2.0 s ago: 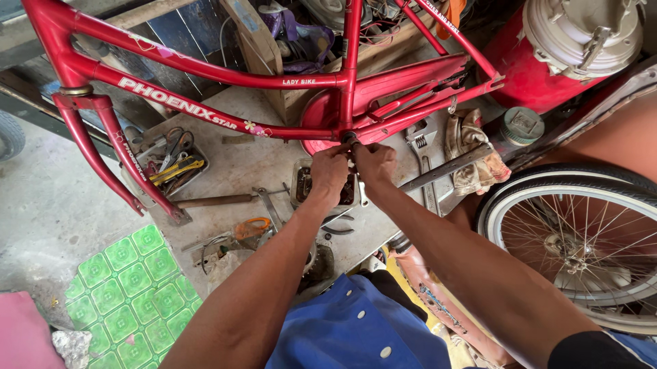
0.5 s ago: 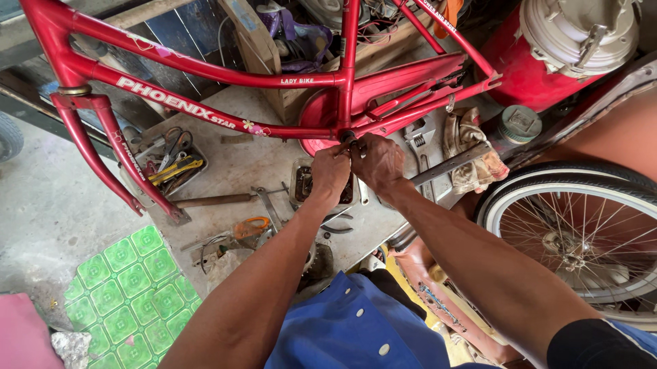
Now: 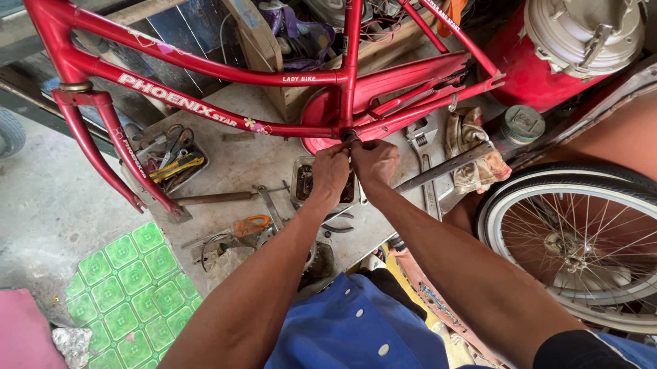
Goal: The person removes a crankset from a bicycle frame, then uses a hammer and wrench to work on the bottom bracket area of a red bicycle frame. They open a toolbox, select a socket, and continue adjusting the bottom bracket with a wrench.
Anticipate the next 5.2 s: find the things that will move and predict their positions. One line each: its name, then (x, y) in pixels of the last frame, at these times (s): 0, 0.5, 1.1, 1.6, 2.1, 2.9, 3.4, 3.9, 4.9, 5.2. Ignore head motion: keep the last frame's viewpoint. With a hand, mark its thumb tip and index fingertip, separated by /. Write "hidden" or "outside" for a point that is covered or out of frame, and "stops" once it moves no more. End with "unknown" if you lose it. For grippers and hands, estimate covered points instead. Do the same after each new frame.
left hand: (343, 151)/(353, 144) (346, 148)/(344, 138) (349, 145)/(348, 146) (352, 142)/(349, 145) (413, 219)/(416, 210) outside outside outside outside outside
right hand: (355, 139)/(359, 151) (383, 172)/(380, 175) (439, 256)/(437, 259) (473, 320)/(468, 322) outside outside outside outside outside outside

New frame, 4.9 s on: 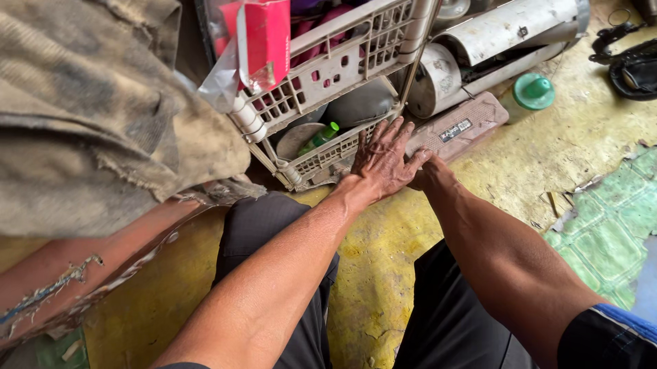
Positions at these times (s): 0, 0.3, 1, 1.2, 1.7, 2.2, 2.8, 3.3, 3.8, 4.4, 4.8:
dusty red socket set case: (455, 130) (466, 126) (563, 139) (633, 131) hidden hidden hidden hidden hidden hidden hidden
grey-brown wiping rag: (103, 123) (103, 123) (103, 123) (103, 123) (103, 123) (112, 61) outside hidden outside hidden hidden
left hand: (435, 152)/(412, 117) (450, 147)/(428, 117) outside/(534, 65) outside/(597, 13) unknown
right hand: (409, 122)/(387, 137) (443, 120)/(409, 120) (614, 175)/(583, 206) unknown

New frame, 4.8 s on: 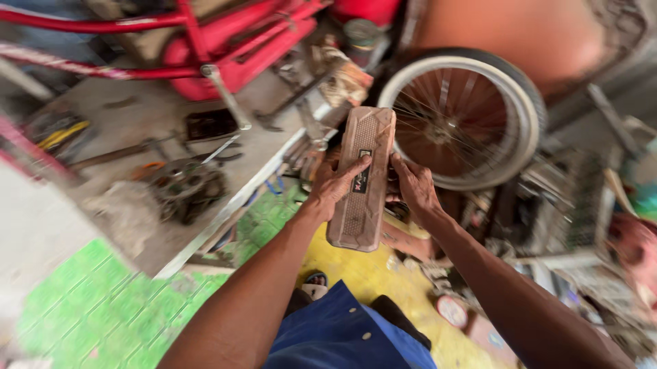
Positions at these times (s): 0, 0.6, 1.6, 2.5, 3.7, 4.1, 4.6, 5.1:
dusty red socket set case: (361, 178) (317, 195) (136, 257) (119, 257) (157, 231) (160, 228) (152, 223) (152, 223)
crumpled clear plastic bag: (128, 210) (128, 210) (128, 210) (159, 229) (242, 210) (281, 222) (365, 249) (508, 297)
left hand: (370, 163)/(358, 161) (317, 186)/(310, 189) (89, 257)/(106, 262) (72, 251)/(88, 258) (122, 220)/(133, 231) (134, 217)/(158, 230) (222, 211)/(229, 244) (391, 215)/(379, 239)
right hand: (396, 154)/(382, 165) (338, 180)/(333, 188) (146, 212)/(166, 223) (184, 222)/(199, 218) (280, 204)/(292, 199) (317, 220)/(340, 221) (396, 253)/(410, 264) (504, 303)/(507, 309)

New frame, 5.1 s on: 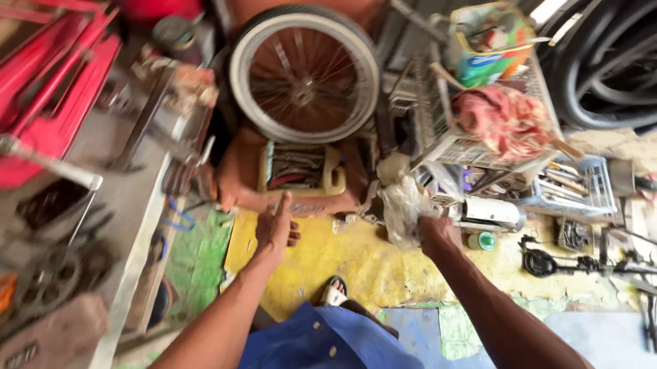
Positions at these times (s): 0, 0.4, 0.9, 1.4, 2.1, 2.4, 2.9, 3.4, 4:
crumpled clear plastic bag: (402, 203) (465, 232) (505, 262) (499, 262) (452, 245) (447, 238) (467, 243) (467, 243) hidden
left hand: (287, 190)/(291, 216) (354, 175)/(340, 198) (379, 204)/(365, 215) (454, 245)/(439, 248) (442, 242)/(432, 240) (440, 246)/(433, 242) (451, 249)/(442, 247) (468, 260)/(452, 257) (369, 332)/(310, 277)
right hand: (415, 208)/(421, 211) (459, 266)/(465, 260) (499, 283)/(507, 292) (478, 273)/(482, 279) (439, 247)/(441, 251) (435, 239)/(436, 242) (460, 243)/(459, 245) (466, 251)/(457, 250) (379, 322)/(365, 266)

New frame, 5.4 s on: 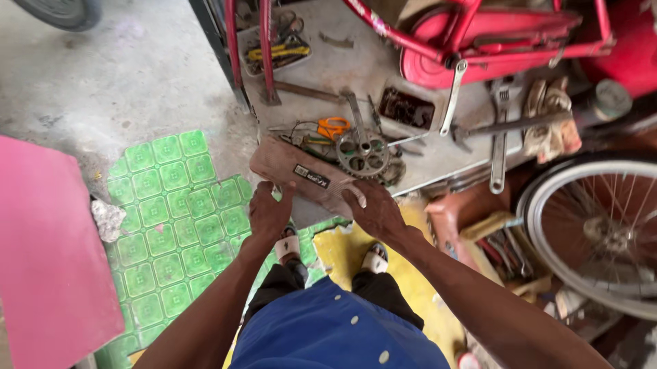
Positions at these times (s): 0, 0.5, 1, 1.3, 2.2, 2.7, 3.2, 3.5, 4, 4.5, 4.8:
dusty red socket set case: (306, 176) (307, 176) (309, 175) (308, 176) (308, 179) (300, 192) (297, 194) (297, 180) (305, 188) stops
metal chainring with crank arm: (362, 153) (362, 153) (362, 153) (362, 153) (362, 153) (362, 153) (362, 153) (366, 139) (363, 134) stops
orange-handled scissors: (333, 127) (333, 127) (333, 127) (333, 127) (333, 127) (333, 127) (333, 127) (339, 115) stops
green-handled pliers: (308, 138) (308, 138) (308, 138) (308, 138) (308, 138) (308, 138) (308, 138) (322, 130) (315, 123) stops
dark greasy cloth: (390, 169) (390, 169) (390, 169) (390, 169) (390, 169) (390, 169) (392, 168) (394, 154) (392, 161) stops
left hand: (295, 182)/(271, 183) (273, 166)/(273, 172) (270, 163)/(271, 173) (271, 164)/(271, 173) (290, 172)/(246, 159) (309, 180)/(270, 182) (323, 202)/(262, 180) (321, 193)/(268, 161) (300, 214)/(296, 155) (294, 207)/(319, 159) (271, 179)/(248, 161)
right hand: (347, 195)/(355, 182) (355, 203)/(349, 212) (357, 198)/(338, 213) (353, 199)/(367, 205) (341, 208)/(363, 192) (320, 236)/(342, 225) (371, 179)/(370, 181) (377, 158)/(373, 162) (333, 179)/(333, 184) (345, 201)/(337, 209) (346, 199)/(339, 206)

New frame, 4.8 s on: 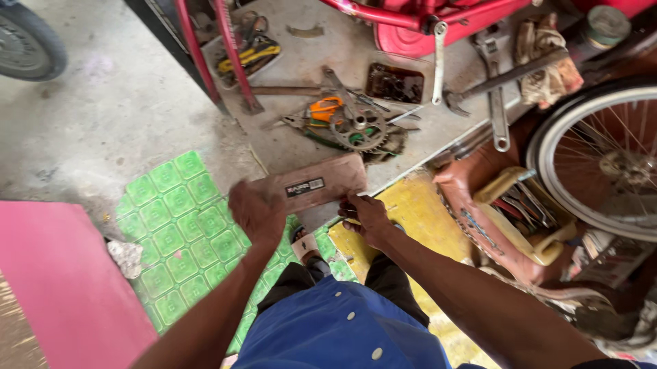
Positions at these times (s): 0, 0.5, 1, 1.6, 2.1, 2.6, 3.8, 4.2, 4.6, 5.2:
dusty red socket set case: (305, 187) (306, 187) (298, 188) (308, 178) (300, 178) (305, 173) (299, 174) (301, 173) (299, 175) (302, 183)
black socket: hidden hidden hidden (343, 186) (343, 186) (343, 186) (330, 189) (331, 189) (331, 183) (412, 101)
left hand: (272, 189)/(244, 177) (262, 202)/(273, 202) (267, 204)/(272, 214) (250, 157)/(256, 161) (269, 196)/(257, 194) (254, 159)/(252, 159) (257, 159)/(253, 161) (258, 159)/(253, 161) (258, 161)/(254, 163) (282, 163)/(282, 171)
right hand: (350, 191)/(346, 200) (344, 199)/(347, 213) (339, 214)/(317, 173) (326, 151)/(324, 144) (329, 148)/(349, 125) (338, 174)/(339, 171) (340, 186)/(333, 182) (332, 186)/(334, 182) (336, 179)/(334, 169) (421, 99)/(414, 102)

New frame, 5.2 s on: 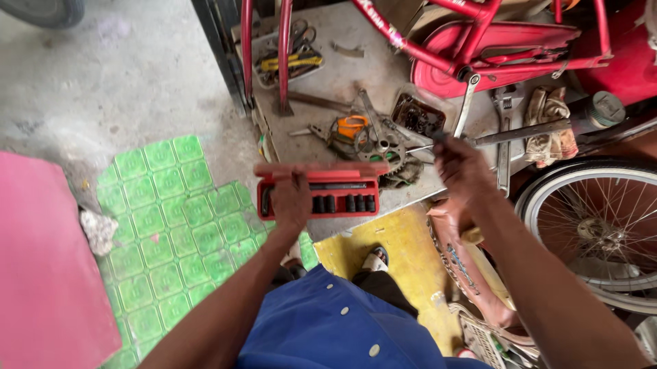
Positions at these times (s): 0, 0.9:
black socket: (439, 138) (467, 106)
left hand: (304, 169)/(300, 177) (342, 189)/(335, 198)
right hand: (447, 138)/(439, 139) (471, 104)/(469, 98)

